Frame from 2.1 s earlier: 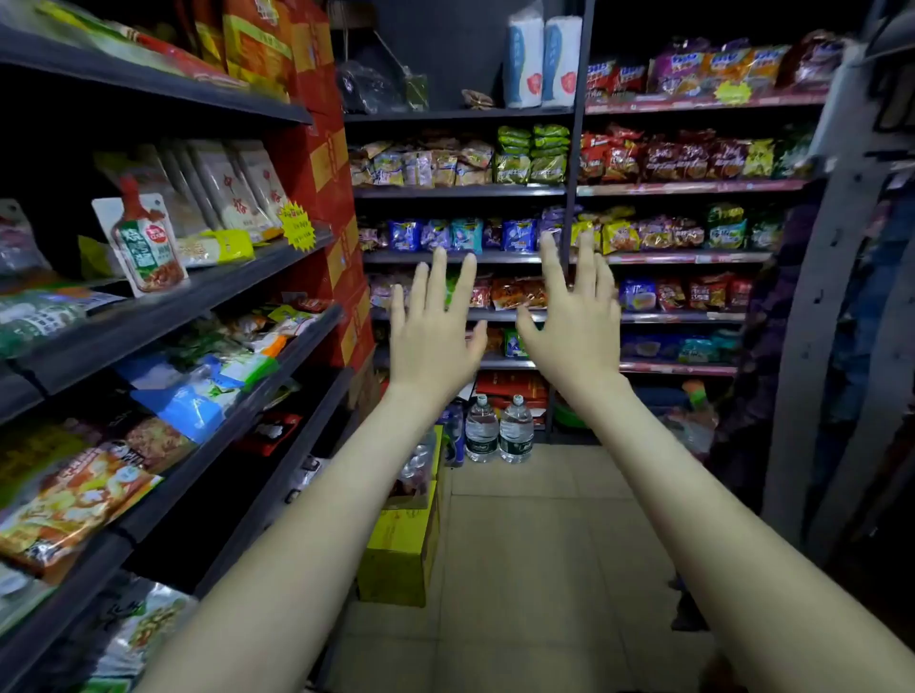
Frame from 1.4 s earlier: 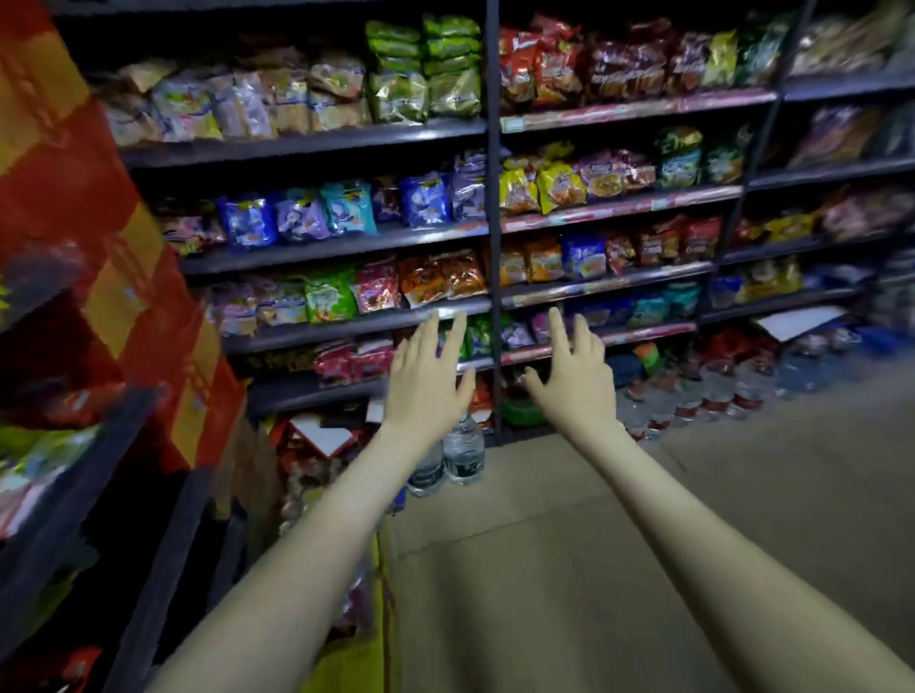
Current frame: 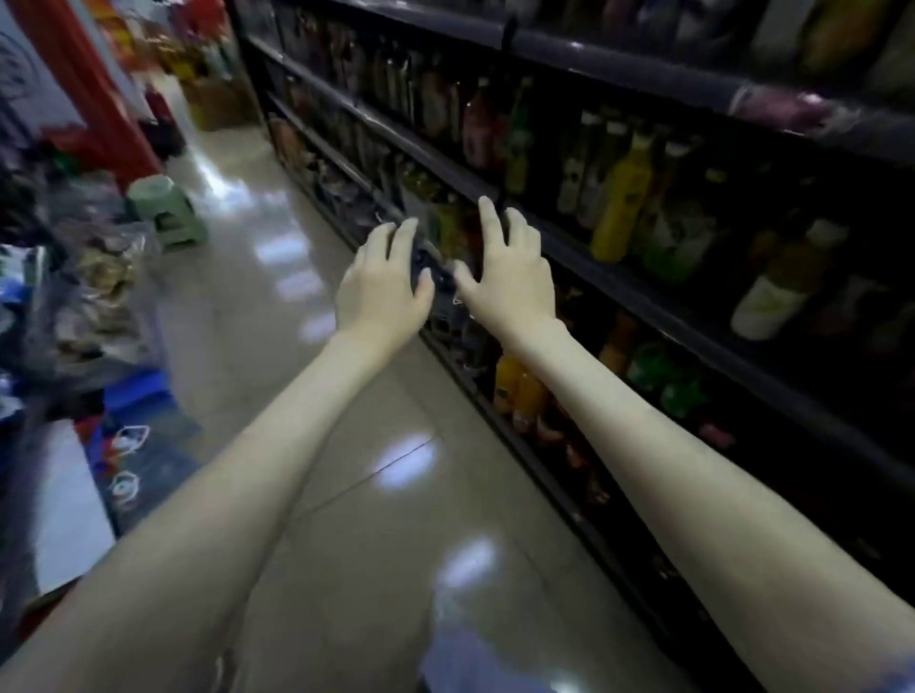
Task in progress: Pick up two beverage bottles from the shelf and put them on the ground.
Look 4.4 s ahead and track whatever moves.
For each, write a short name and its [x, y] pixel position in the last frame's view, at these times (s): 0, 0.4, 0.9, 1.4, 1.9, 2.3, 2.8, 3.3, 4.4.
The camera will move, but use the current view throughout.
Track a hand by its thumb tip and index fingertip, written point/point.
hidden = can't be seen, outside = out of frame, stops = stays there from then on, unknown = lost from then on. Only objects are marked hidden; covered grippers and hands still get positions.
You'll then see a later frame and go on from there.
left hand: [425, 272]/[406, 232] [300, 119]/[291, 92] [229, 3]/outside outside outside outside outside outside outside
right hand: [460, 258]/[491, 196] [318, 111]/[331, 69] outside outside outside outside outside outside outside

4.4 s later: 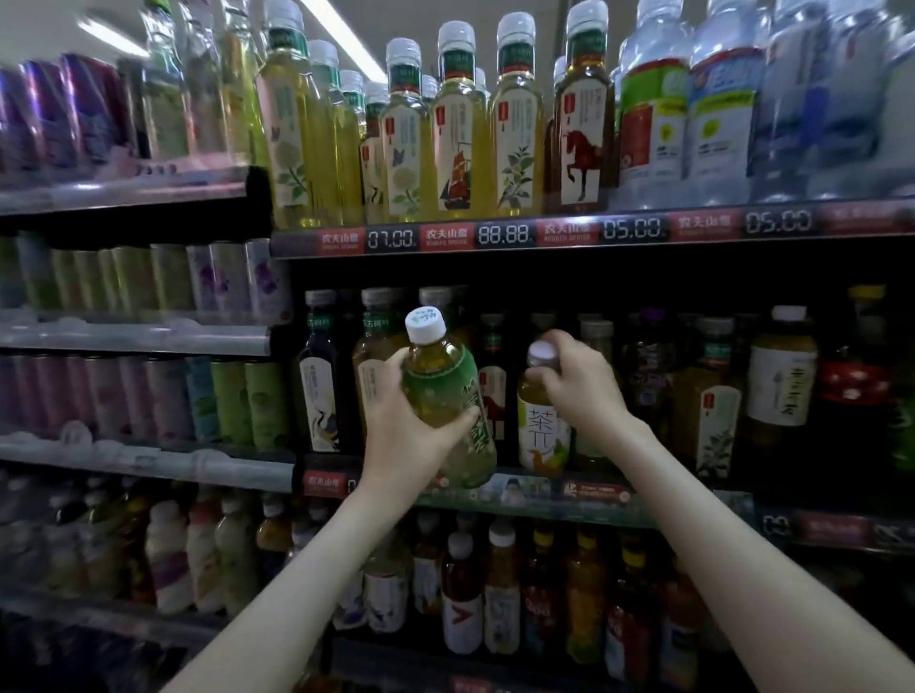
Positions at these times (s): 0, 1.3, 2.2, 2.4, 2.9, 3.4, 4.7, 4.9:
green tea bottle with dark green label and white cap: [446, 400] outside outside stops
yellow Tea Pi bottle with illustrated white label: [543, 414] outside outside stops
iced tea bottle with purple cap: [650, 379] [650, 379] [650, 379] [650, 379] [650, 379] [650, 379] [680, 470] [676, 525]
left hand: [480, 413]/[428, 351] outside outside outside [594, 392]/[587, 349] [629, 374]/[607, 308] [708, 515]/[652, 391] [702, 573]/[669, 445]
right hand: [537, 366]/[538, 348] outside outside outside/[585, 681] [661, 407]/[667, 354] [627, 372]/[652, 306] [658, 473]/[704, 356] [687, 446]/[680, 425]

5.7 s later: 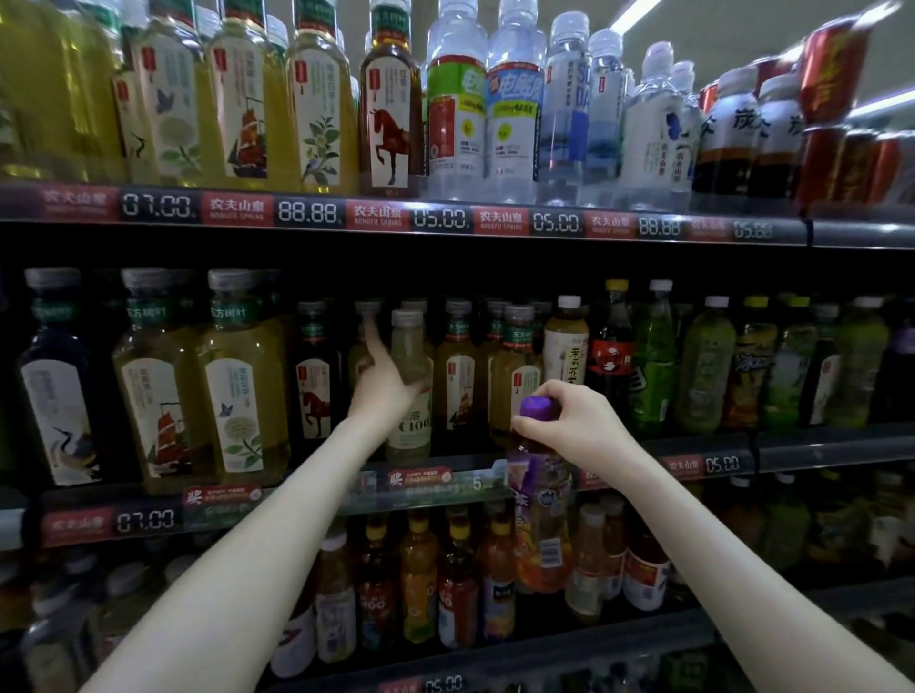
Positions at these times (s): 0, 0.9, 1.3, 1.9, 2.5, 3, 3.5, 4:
pale yellow C100 lemon drink bottle: [409, 389] [510, 681] outside outside outside stops
iced tea bottle with purple cap: [540, 493] outside outside outside outside stops
left hand: [432, 369]/[366, 312] [554, 689]/[505, 607] outside outside outside [625, 655]/[609, 636] [578, 417]/[573, 388] [589, 360]/[581, 296]
right hand: [511, 417]/[526, 410] [572, 668]/[581, 650] outside outside outside [624, 670]/[617, 607] [619, 398]/[629, 351] [590, 336]/[628, 278]

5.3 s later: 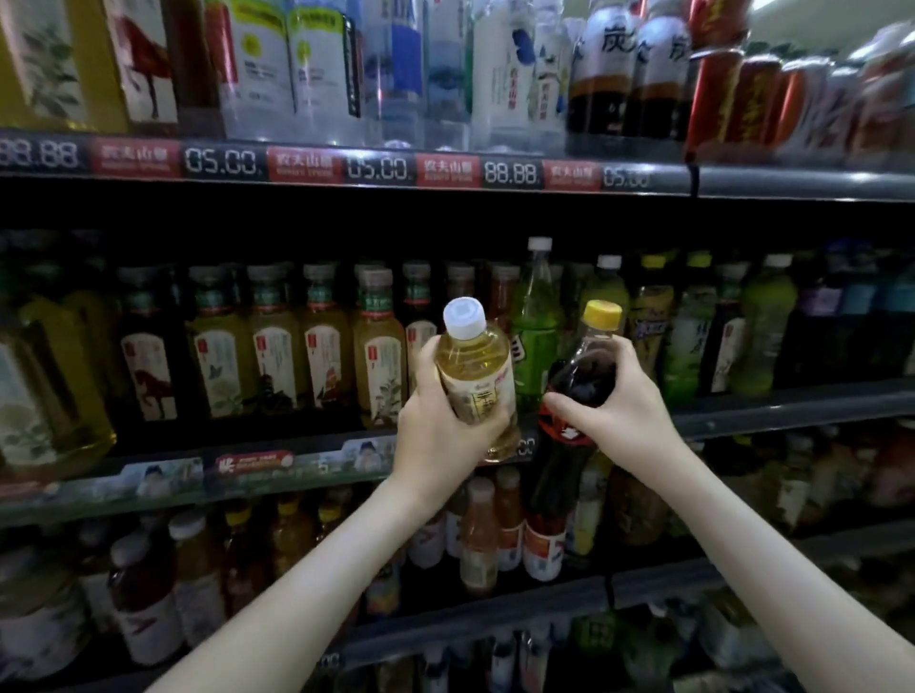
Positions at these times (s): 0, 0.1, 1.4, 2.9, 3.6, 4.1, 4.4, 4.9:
amber tea bottle with cream label and white cap: [478, 379] [504, 420] outside hidden hidden hidden hidden hidden
cola bottle with red label and yellow cap: [575, 407] [591, 448] outside hidden hidden hidden hidden hidden
bright green soda bottle with white cap: [535, 326] [535, 326] [535, 326] [535, 326] [501, 323] [495, 332] [579, 328] [674, 357]
left hand: [512, 395]/[450, 332] [542, 444]/[482, 372] outside [604, 481]/[594, 460] [567, 319]/[516, 269] [557, 322]/[502, 278] [631, 352]/[606, 290] [713, 370]/[657, 285]
right hand: [543, 396]/[581, 340] [556, 430]/[590, 373] outside [644, 452]/[643, 411] [590, 325]/[611, 262] [583, 332]/[597, 273] [618, 339]/[627, 285] [699, 334]/[712, 300]

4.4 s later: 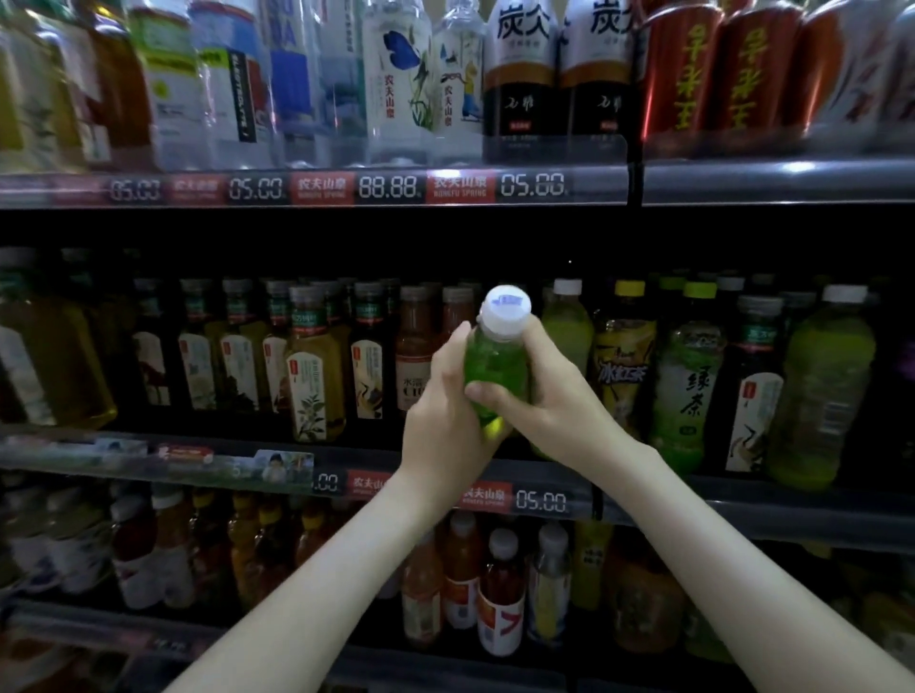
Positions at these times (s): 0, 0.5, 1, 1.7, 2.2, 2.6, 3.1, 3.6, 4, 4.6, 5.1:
bright green soda bottle with white cap: [499, 364] [616, 416] [688, 439] [742, 602] outside outside outside outside stops
yellow-green drink bottle with white cap: [566, 343] [566, 343] [568, 370] [646, 519] outside outside outside outside outside stops
left hand: [514, 401]/[471, 321] [605, 441]/[560, 319] [594, 366]/[538, 293] [687, 558]/[611, 446] outside outside outside outside outside outside outside
right hand: [464, 382]/[472, 317] [592, 389]/[619, 344] [658, 402]/[679, 352] [700, 559]/[723, 504] outside outside outside outside outside outside outside

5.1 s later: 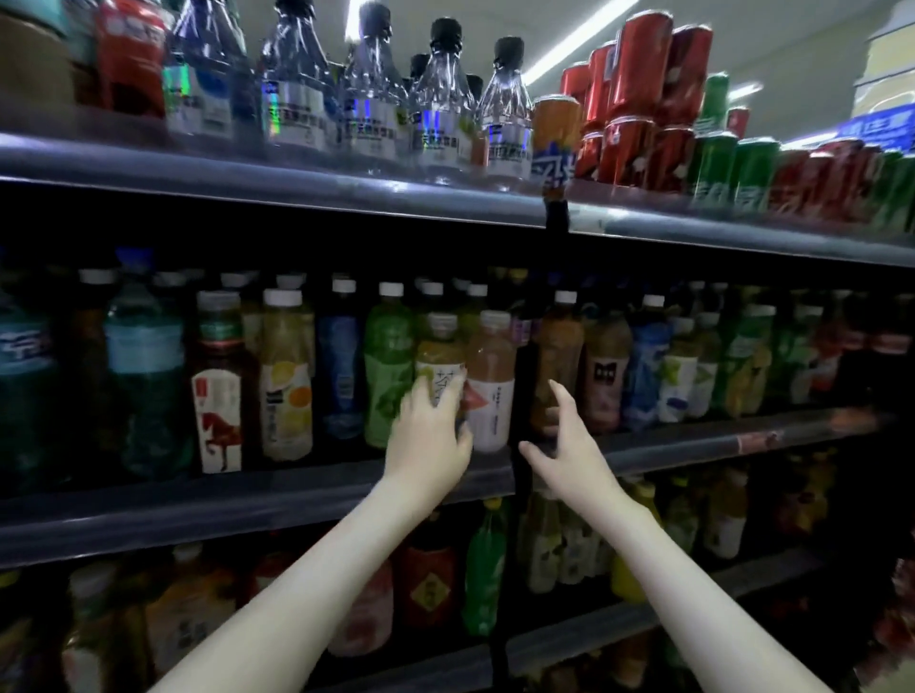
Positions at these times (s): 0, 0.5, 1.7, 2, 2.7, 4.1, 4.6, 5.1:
short yellow juice bottle with wide white cap: [440, 372] [445, 377] [447, 494] outside outside hidden hidden hidden
short peach-pink juice bottle with wide white cap: [489, 383] [491, 379] [518, 490] outside outside hidden hidden hidden
left hand: [465, 417]/[456, 361] [473, 379]/[445, 312] [490, 518]/[445, 428] outside outside outside outside outside
right hand: [518, 436]/[550, 372] [468, 376]/[516, 306] [492, 528]/[518, 444] outside outside [111, 678]/[135, 601] outside outside/[29, 374]

